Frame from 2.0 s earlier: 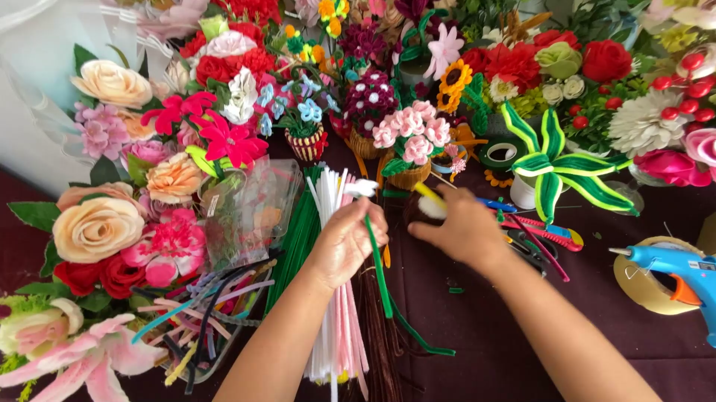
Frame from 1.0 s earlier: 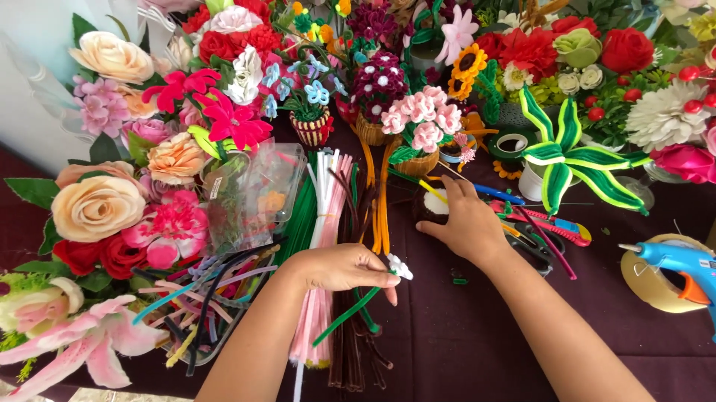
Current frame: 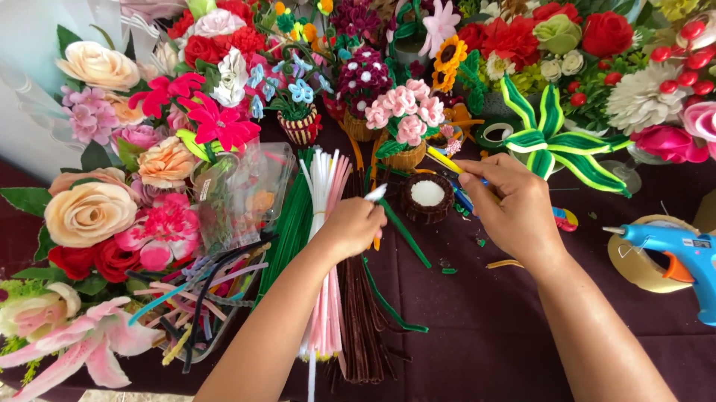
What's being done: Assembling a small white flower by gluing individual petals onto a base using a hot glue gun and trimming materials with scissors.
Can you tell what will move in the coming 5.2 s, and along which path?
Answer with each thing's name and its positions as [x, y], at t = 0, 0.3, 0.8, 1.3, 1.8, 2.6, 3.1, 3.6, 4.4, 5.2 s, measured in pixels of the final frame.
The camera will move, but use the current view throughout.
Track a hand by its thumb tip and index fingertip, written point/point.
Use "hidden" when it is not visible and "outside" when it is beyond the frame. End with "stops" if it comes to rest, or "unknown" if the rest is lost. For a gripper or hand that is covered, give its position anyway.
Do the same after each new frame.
white pipe-cleaner flower with green stem: [376, 195] [411, 253] stops
long yellow pipe cleaner: [447, 163] [438, 154] [423, 175] [438, 157] [419, 170] [434, 164] [384, 192] [385, 278] stops
left hand: [385, 212]/[384, 227] [404, 178]/[420, 178] [421, 191]/[430, 178] [423, 201]/[435, 178] [395, 189]/[417, 159] [391, 185]/[415, 161] [375, 161]/[384, 148] [422, 192]/[427, 180] [412, 188]/[422, 180] [416, 191]/[425, 190]
right hand: [470, 175]/[461, 161] [458, 168]/[449, 153] [411, 184]/[410, 176] [433, 168]/[437, 182] [415, 182]/[412, 168] [434, 174]/[439, 169] [401, 223]/[403, 249] [434, 168]/[424, 174] [423, 172]/[421, 175] [419, 177]/[416, 180]

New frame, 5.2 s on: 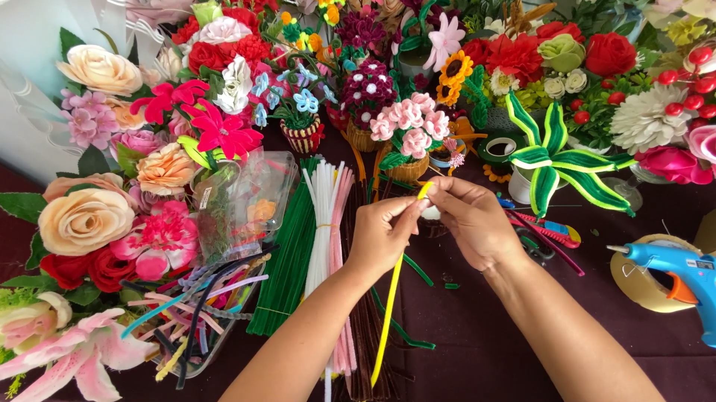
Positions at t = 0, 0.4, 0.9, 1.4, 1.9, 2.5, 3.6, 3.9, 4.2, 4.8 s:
left hand: [421, 204]/[430, 203] [424, 205]/[430, 204] [417, 201]/[425, 200] [419, 204]/[425, 199] [421, 202]/[426, 199] [417, 199]/[422, 196] [421, 202]/[425, 197] [421, 202]/[427, 196] [416, 201]/[421, 192] [417, 203]/[422, 193]
right hand: [424, 190]/[422, 192] [441, 183]/[438, 183] [432, 182]/[426, 184] [438, 188]/[437, 186] [438, 183]/[435, 177] [428, 187]/[424, 186] [435, 190]/[434, 181] [430, 186]/[430, 190] [443, 175]/[446, 183] [435, 185]/[426, 191]

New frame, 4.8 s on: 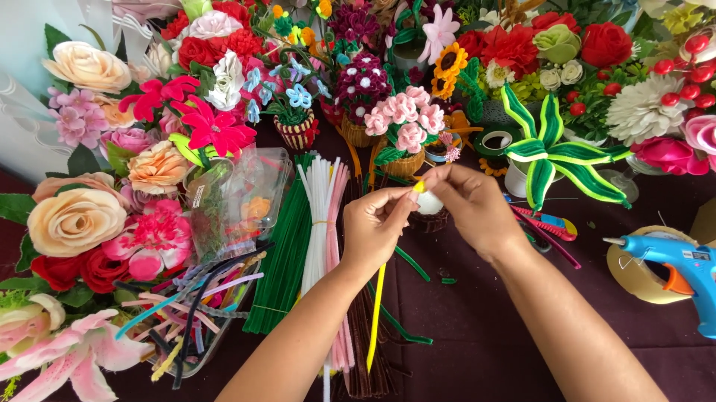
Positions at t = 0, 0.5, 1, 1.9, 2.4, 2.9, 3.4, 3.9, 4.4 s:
long yellow pipe cleaner: [380, 279] [376, 280] [376, 278] [394, 275] [395, 275] [384, 266] [383, 272] [380, 273] [393, 279]
blue-handled cutting pliers: [470, 194] [470, 194] [470, 194] [470, 194] [470, 194] [470, 194] [460, 194] [441, 171] [414, 189]
left hand: [412, 198]/[416, 188] [415, 199]/[419, 191] [411, 191]/[415, 188] [421, 192]/[422, 189] [424, 194]/[428, 195] [393, 180]/[400, 176] [398, 184]/[406, 180] [400, 186]/[408, 181] [416, 191]/[425, 191]
right hand: [430, 180]/[421, 186] [431, 184]/[433, 180] [429, 179]/[426, 182] [436, 182]/[427, 189] [434, 179]/[431, 182] [473, 229]/[482, 220] [469, 192]/[486, 196] [500, 189]/[482, 191] [442, 211]/[434, 217]

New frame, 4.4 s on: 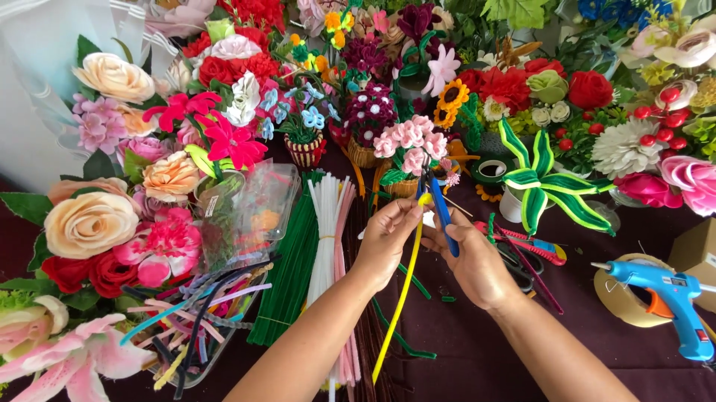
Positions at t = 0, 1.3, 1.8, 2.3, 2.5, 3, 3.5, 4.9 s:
long yellow pipe cleaner: [406, 288] [396, 285] [399, 287] [397, 287] [398, 286] [417, 318] stops
small yellow pipe-cleaner coil: hidden hidden hidden hidden hidden [441, 196] [414, 216] [410, 211]
blue-handled cutting pliers: [435, 203] [447, 229] [448, 230] [445, 228] [448, 227] [471, 223] [449, 240] [474, 260]
left hand: [423, 209]/[431, 210] [413, 205]/[419, 206] [416, 207]/[422, 210] [415, 208]/[421, 210] [416, 207]/[421, 206] [413, 210]/[420, 196] [420, 214]/[422, 202] [412, 201]/[402, 177]
right hand: [449, 229]/[440, 234] [433, 245]/[439, 205] [434, 243]/[437, 212] [434, 238]/[437, 217] [437, 235]/[440, 209] [454, 236]/[457, 205] [434, 256]/[437, 225] [425, 234]/[428, 221]

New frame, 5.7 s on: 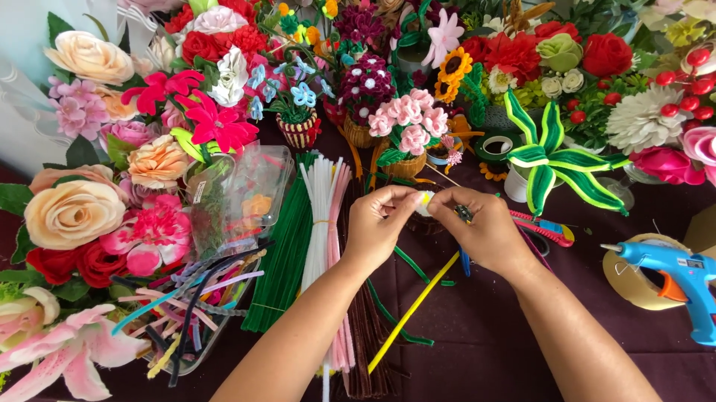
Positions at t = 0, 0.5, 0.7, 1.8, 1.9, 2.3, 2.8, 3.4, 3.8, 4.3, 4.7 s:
white pipe-cleaner flower with green stem: [411, 262] [411, 262] [411, 262] [411, 262] [411, 262] [411, 262] [411, 262] [411, 262] [411, 262] [399, 175] [414, 195]
left hand: [423, 197]/[424, 193] [428, 205]/[428, 204] [427, 201]/[429, 200] [435, 209]/[438, 198] [435, 207]/[439, 198] [434, 205]/[438, 196] [419, 194]/[422, 184] [404, 188]/[406, 167] [360, 170]/[359, 148] [342, 178]/[342, 171] [417, 200]/[411, 196]
right hand: [430, 204]/[426, 204] [435, 205]/[433, 205] [440, 202]/[433, 203] [440, 209]/[431, 210] [438, 209]/[429, 207] [437, 208]/[429, 209] [440, 194]/[435, 198] [443, 196]/[441, 193] [416, 217]/[415, 212] [403, 217]/[408, 219] [418, 212]/[424, 208]

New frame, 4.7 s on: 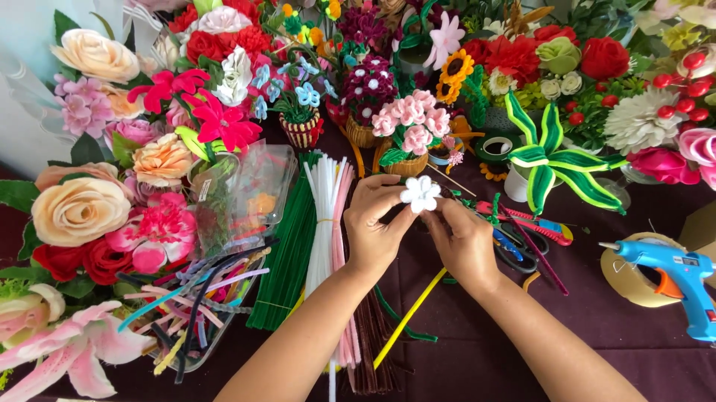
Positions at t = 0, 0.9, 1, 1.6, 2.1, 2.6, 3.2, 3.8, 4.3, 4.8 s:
white pipe-cleaner flower with green stem: [421, 194] [423, 206] [424, 208] [425, 200] [407, 184] [411, 187] stops
blue hot glue gun: [666, 259] [668, 268] [666, 270] [657, 249] [490, 209] [478, 215] stops
left hand: [422, 199]/[417, 196] [414, 207]/[409, 203] [417, 209]/[411, 203] [415, 202]/[415, 194] [398, 190]/[400, 179] [397, 193]/[402, 184] stops
right hand: [422, 212]/[428, 208] [676, 298]/[703, 302] [678, 297]/[698, 320] [637, 292]/[614, 264] [484, 235]/[484, 198] [473, 239]/[473, 209] [474, 228]/[473, 223] [472, 228]/[472, 236] [472, 227]/[476, 208] [476, 227]/[477, 222]

